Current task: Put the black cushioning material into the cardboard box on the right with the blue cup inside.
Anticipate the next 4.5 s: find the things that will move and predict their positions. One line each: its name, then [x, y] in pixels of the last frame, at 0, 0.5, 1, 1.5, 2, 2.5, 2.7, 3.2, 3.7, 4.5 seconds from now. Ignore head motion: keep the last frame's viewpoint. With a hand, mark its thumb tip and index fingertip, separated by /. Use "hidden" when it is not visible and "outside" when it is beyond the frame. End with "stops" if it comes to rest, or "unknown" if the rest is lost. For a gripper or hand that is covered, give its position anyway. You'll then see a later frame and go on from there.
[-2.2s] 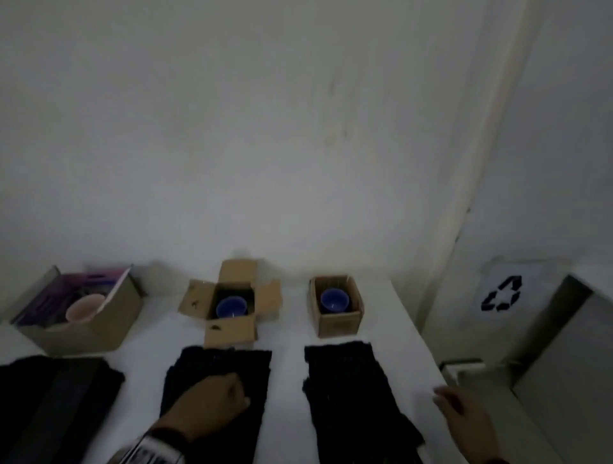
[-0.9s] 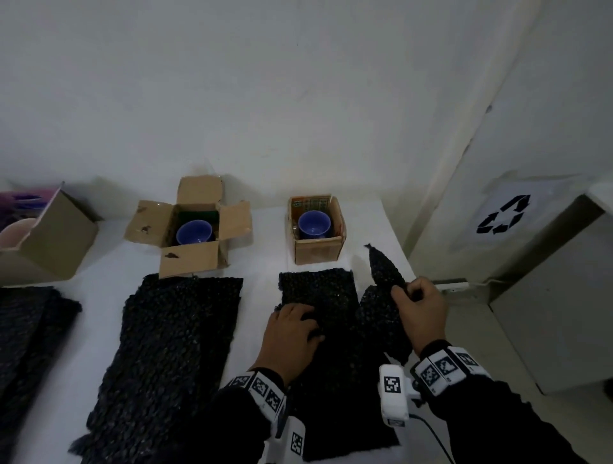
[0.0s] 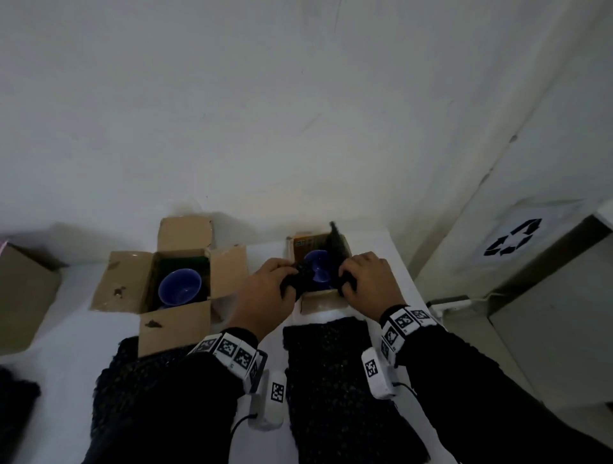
black bubble wrap sheet: [321, 268] [320, 279] [320, 282] [319, 280] [324, 285] [326, 284] [322, 285] [318, 286] [324, 287] hidden
black bubble wrap sheet: [340, 392] [340, 392] [340, 392] [340, 392] [340, 392] [340, 392] [340, 392] [340, 392] [336, 407] [355, 344]
left hand: [290, 283]/[296, 272] [307, 288]/[302, 275] [301, 293]/[305, 282] [309, 286]/[301, 290] [298, 287]/[302, 291] [311, 309]/[308, 284] [309, 317]/[297, 303] [291, 311]/[300, 309] [309, 349]/[317, 339] [339, 446]/[333, 403]
right hand: [347, 287]/[343, 280] [334, 281]/[346, 287] [337, 282]/[343, 286] [336, 283]/[341, 287] [339, 279]/[337, 277] [342, 295]/[349, 296] [344, 298]/[344, 291] [340, 305]/[342, 293] [336, 398]/[334, 353] [410, 341]/[401, 328]

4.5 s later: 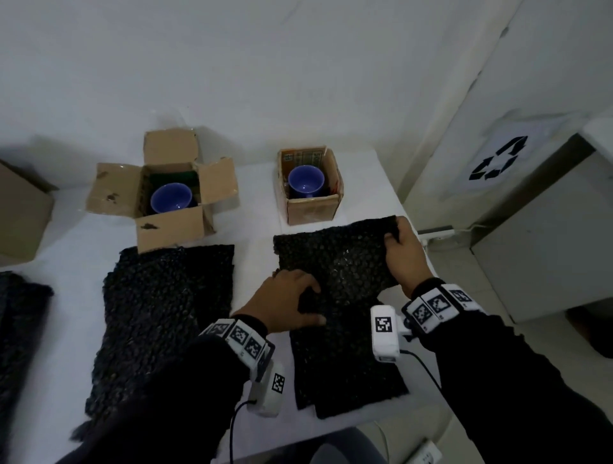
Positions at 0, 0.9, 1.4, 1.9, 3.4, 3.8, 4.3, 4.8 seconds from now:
black bubble wrap sheet: [343, 261] [359, 259] [376, 249] [380, 240] [302, 174] [307, 170] [302, 171] [303, 136]
small cardboard box with blue cup: [309, 187] [309, 187] [309, 187] [309, 187] [307, 180] [310, 178] stops
left hand: [323, 318]/[319, 290] [317, 311]/[311, 300] [319, 318]/[313, 296] [315, 307]/[311, 297] [308, 199]/[291, 190] [294, 187]/[292, 191] [286, 186]/[295, 180] [286, 150]/[281, 137]
right hand: [389, 234]/[380, 225] [376, 237]/[381, 221] [390, 227]/[383, 215] [383, 221]/[384, 206] [316, 176]/[324, 168] [322, 153]/[315, 146] [314, 166]/[321, 171] [312, 138]/[319, 129]

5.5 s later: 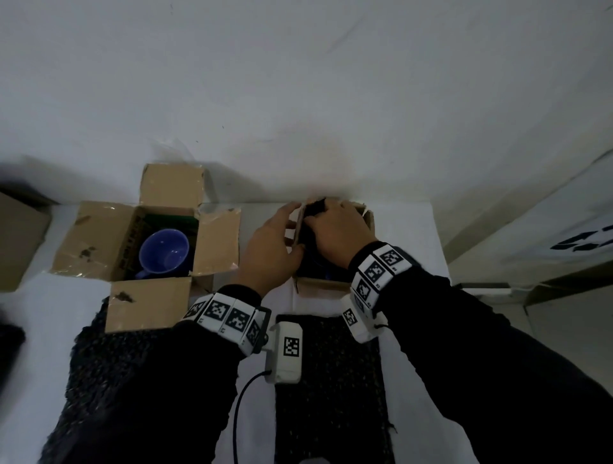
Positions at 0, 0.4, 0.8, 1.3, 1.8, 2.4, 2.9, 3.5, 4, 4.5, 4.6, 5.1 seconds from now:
black bubble wrap sheet: [314, 212] [320, 230] [331, 226] [331, 225] [335, 220] [330, 222] [333, 224] [331, 225] [324, 231] stops
black bubble wrap sheet: [332, 390] [332, 390] [332, 390] [332, 390] [332, 390] [332, 390] [332, 390] [332, 390] [334, 381] [341, 382] [351, 358] [380, 322]
left hand: [303, 242]/[299, 202] [303, 247]/[311, 219] [306, 249]/[308, 230] [310, 234]/[301, 244] [313, 233]/[313, 238] [322, 262]/[305, 242] [314, 263]/[311, 237] [318, 267]/[315, 237] [307, 346]/[303, 337] [313, 434]/[299, 342] [313, 447]/[303, 347] [317, 444]/[307, 375]
right hand: [307, 230]/[308, 226] [332, 225]/[331, 230] [352, 231]/[357, 228] [357, 240]/[348, 226] [358, 235]/[353, 229] [349, 251]/[351, 235] [339, 275]/[350, 235] [346, 265]/[347, 242] [336, 378]/[352, 345] [356, 388]/[368, 388] [384, 376]/[396, 388] [461, 385]/[473, 396]

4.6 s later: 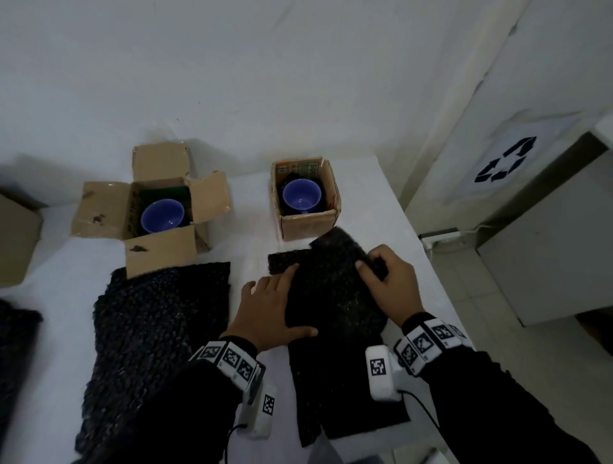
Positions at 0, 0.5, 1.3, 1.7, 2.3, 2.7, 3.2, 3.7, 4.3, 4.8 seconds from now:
black bubble wrap sheet: [340, 306] [359, 273] [302, 234] [306, 232] [306, 181] [304, 213] [307, 212] [306, 204] [303, 205] [301, 203]
left hand: [318, 328]/[295, 265] [320, 325]/[303, 289] [286, 211]/[283, 208] [314, 259]/[296, 197] [272, 184]/[273, 173] [301, 205]/[276, 222] [289, 214]/[277, 185] [281, 202]/[275, 199] [280, 199]/[276, 199] [296, 208]/[286, 190]
right hand: [359, 261]/[370, 267] [413, 252]/[421, 256] [311, 263]/[308, 217] [332, 233]/[312, 217] [339, 191]/[336, 177] [316, 204]/[323, 218] [334, 198]/[336, 179] [333, 186]/[328, 163] [323, 208]/[329, 203] [311, 188]/[318, 187]

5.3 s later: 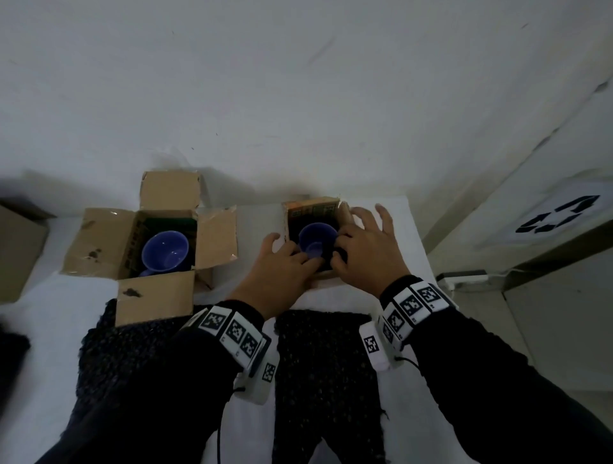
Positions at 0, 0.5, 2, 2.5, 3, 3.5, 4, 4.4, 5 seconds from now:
black bubble wrap sheet: [328, 383] [328, 383] [328, 383] [328, 383] [328, 383] [323, 393] [324, 332] [339, 223] [295, 183]
small cardboard box with blue cup: [317, 240] [317, 240] [322, 241] [322, 241] [320, 246] [320, 276] stops
left hand: [304, 282]/[313, 265] [331, 301]/[320, 264] [295, 264]/[286, 256] [291, 293]/[283, 284] [293, 286]/[310, 273] [309, 366]/[295, 309] [291, 359]/[292, 355] [272, 231]/[286, 216] [318, 264]/[307, 218]
right hand: [339, 252]/[346, 253] [331, 252]/[336, 241] [327, 272]/[346, 257] [330, 285]/[339, 281] [357, 281]/[340, 270] [337, 349]/[335, 334] [401, 292]/[385, 295] [404, 266]/[409, 264] [334, 254]/[348, 256]

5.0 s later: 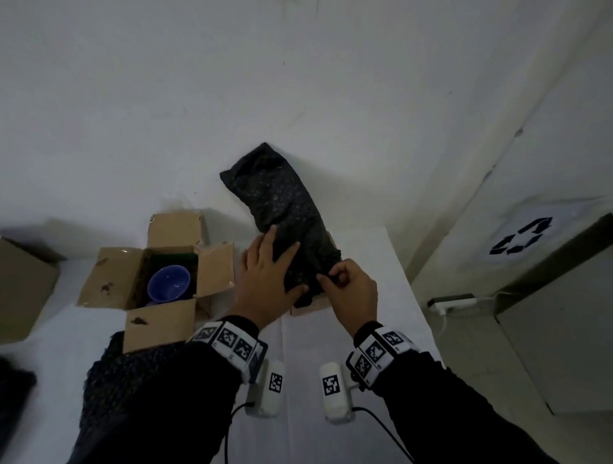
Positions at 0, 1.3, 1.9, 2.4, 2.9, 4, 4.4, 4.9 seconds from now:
black bubble wrap sheet: [285, 218] [308, 245] [301, 260] [300, 271] [305, 276] [306, 284] stops
small cardboard box with blue cup: [312, 289] [312, 289] [312, 289] [312, 289] [312, 289] [305, 278] stops
left hand: [306, 286]/[295, 246] [297, 313]/[284, 319] [290, 283]/[285, 271] [288, 253]/[273, 222] [287, 275]/[286, 273] [287, 286]/[287, 275] [295, 304]/[294, 268] [302, 290]/[294, 264]
right hand: [320, 276]/[332, 277] [311, 289]/[326, 286] [308, 269]/[309, 260] [308, 252]/[313, 255] [329, 264]/[319, 254] [324, 266]/[324, 270] [323, 297]/[324, 270] [313, 294]/[322, 276]

